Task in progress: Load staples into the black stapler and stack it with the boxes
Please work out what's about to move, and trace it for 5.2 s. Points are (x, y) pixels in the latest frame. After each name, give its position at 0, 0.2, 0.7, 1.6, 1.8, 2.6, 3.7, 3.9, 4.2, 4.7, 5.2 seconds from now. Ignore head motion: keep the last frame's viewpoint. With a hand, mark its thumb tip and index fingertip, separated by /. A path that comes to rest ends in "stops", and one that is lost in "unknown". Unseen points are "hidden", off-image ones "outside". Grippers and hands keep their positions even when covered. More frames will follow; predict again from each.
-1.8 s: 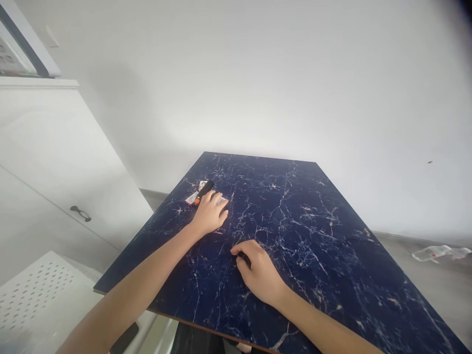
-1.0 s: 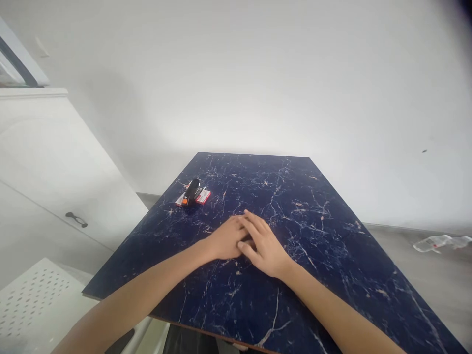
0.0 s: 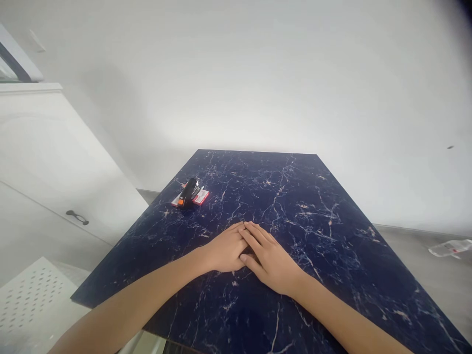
black stapler with orange button: (188, 192) (188, 192) (188, 192) (188, 189) (192, 185) (245, 228) (248, 227) (248, 227) (244, 223) (246, 223) (243, 217)
red and white staple box: (201, 197) (201, 197) (201, 197) (201, 197) (200, 197) (244, 259) stops
left hand: (254, 257)/(270, 240) (253, 257)/(270, 241) (258, 259)/(268, 245) (186, 195)/(181, 179) (195, 196)/(193, 181) (241, 242)/(245, 223) (234, 229)/(232, 221) (232, 229)/(230, 222) (231, 225)/(229, 219) (229, 225)/(232, 217) (226, 220)/(230, 212)
right hand: (244, 257)/(239, 229) (244, 256)/(239, 229) (248, 264)/(240, 230) (249, 267)/(245, 226) (250, 266)/(242, 228) (263, 237)/(262, 232) (267, 236)/(268, 229) (265, 236)/(268, 237) (275, 228)/(274, 226) (273, 233)/(272, 232) (273, 241)/(280, 246)

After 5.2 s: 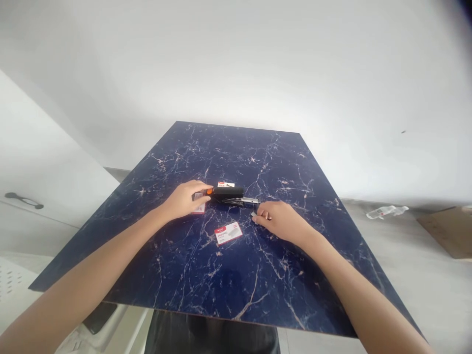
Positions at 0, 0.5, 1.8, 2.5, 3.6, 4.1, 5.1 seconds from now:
black stapler with orange button: (227, 194) (227, 192) (226, 193) (228, 193) (238, 207) (239, 206) (232, 200)
silver strip of staples: (254, 215) (262, 207) (256, 210) (258, 205) (261, 213) (260, 215) hidden
left hand: (210, 197)/(213, 189) (210, 197)/(213, 189) (210, 197)/(213, 189) (209, 196)/(214, 188) (218, 206)/(226, 198) (219, 205)/(226, 197) (216, 205)/(218, 197)
right hand: (255, 215)/(261, 219) (267, 204)/(267, 211) (259, 209)/(257, 212) (265, 207)/(262, 208) (269, 215)/(266, 219) (267, 216)/(265, 221) (247, 235)/(248, 230)

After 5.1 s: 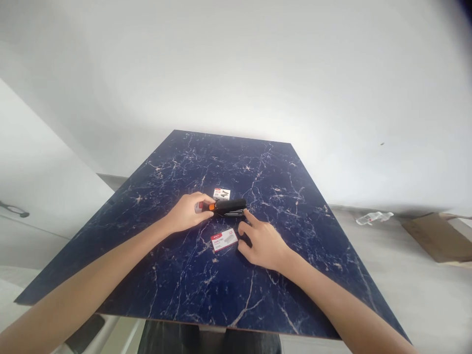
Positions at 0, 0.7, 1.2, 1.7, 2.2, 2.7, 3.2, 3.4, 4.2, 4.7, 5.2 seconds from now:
black stapler with orange button: (229, 206) (240, 209) (237, 200) (238, 204) (235, 204) (232, 213) stops
red and white staple box: (224, 239) (228, 242) (219, 218) (220, 214) (222, 215) (217, 222) (219, 225) stops
red and white staple box: (199, 207) (199, 207) (199, 207) hidden hidden hidden (194, 209) (208, 210) (221, 220) stops
left hand: (212, 212)/(215, 204) (225, 253)/(233, 235) (223, 226)/(221, 210) (224, 218)/(226, 203) (222, 225)/(225, 216) (219, 235)/(226, 201) (191, 221)/(203, 194) (205, 222)/(214, 197) (221, 236)/(229, 208) (216, 205)/(220, 199) (217, 222)/(224, 204)
right hand: (243, 241)/(243, 236) (256, 219)/(250, 215) (252, 224)/(245, 215) (240, 225)/(233, 207) (237, 228)/(236, 206) (236, 237)/(234, 215) stops

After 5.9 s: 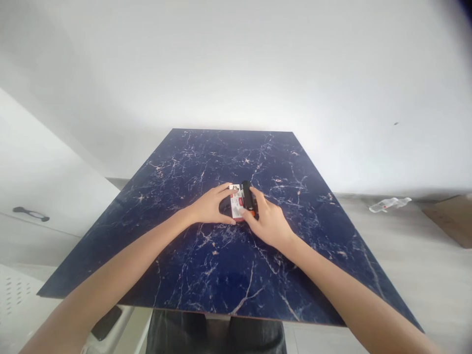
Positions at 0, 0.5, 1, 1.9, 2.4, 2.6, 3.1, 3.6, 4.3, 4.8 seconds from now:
black stapler with orange button: (249, 197) (322, 174) (327, 176) (326, 182) stops
red and white staple box: (238, 217) (314, 195) (319, 198) (313, 198) stops
red and white staple box: (237, 206) (311, 187) (317, 189) (314, 191) stops
small white box with product picture: (235, 191) (306, 176) (310, 178) (304, 178) stops
left hand: (235, 222)/(238, 188) (318, 205)/(309, 174) (310, 188)/(306, 174) (225, 211)/(234, 200) stops
right hand: (245, 209)/(250, 188) (322, 178)/(320, 174) (335, 172)/(334, 172) (217, 220)/(229, 224) (217, 219)/(227, 223) stops

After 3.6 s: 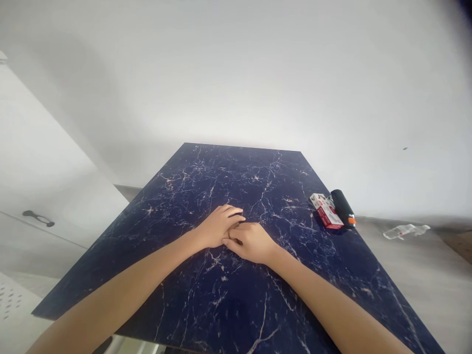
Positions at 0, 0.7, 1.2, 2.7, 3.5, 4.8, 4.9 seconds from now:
black stapler with orange button: (343, 207) (343, 207) (343, 207) (197, 187) (177, 194) (195, 198) (192, 195)
red and white staple box: (330, 223) (330, 223) (330, 223) (191, 215) hidden hidden hidden
red and white staple box: (330, 215) (330, 215) (330, 215) (189, 205) hidden (152, 204) (152, 204)
small white box with product picture: (319, 201) (319, 201) (319, 201) (186, 194) (165, 191) (156, 187) (156, 187)
left hand: (234, 232)/(246, 221) (234, 232)/(246, 221) (233, 231)/(247, 221) (164, 188)/(171, 186) (183, 198)/(182, 184) (190, 208)/(195, 198) (185, 203)/(192, 196)
right hand: (226, 240)/(233, 243) (226, 240)/(234, 244) (226, 240)/(233, 243) (195, 191)/(201, 186) (188, 213)/(184, 211) (207, 194)/(203, 186) (201, 197)/(198, 181)

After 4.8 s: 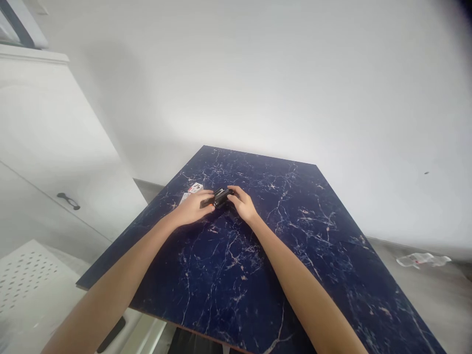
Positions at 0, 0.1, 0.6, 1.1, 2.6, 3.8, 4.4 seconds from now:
black stapler with orange button: (219, 199) (217, 196) (204, 190) (205, 190) (201, 190) (205, 186) (208, 188)
red and white staple box: hidden hidden (183, 208) (183, 208) hidden (211, 201) (212, 198)
red and white staple box: (184, 199) (184, 199) (184, 199) (184, 199) (184, 199) (207, 196) (183, 196)
left hand: (215, 207)/(218, 199) (211, 202)/(216, 196) (191, 191)/(197, 185) (192, 190)/(196, 186) (186, 208)/(188, 195) (204, 204)/(208, 189) (213, 202)/(217, 191)
right hand: (230, 196)/(226, 188) (223, 198)/(221, 183) (216, 194)/(213, 183) (228, 193)/(226, 188) (220, 192)/(216, 188) (231, 198)/(226, 194) unknown

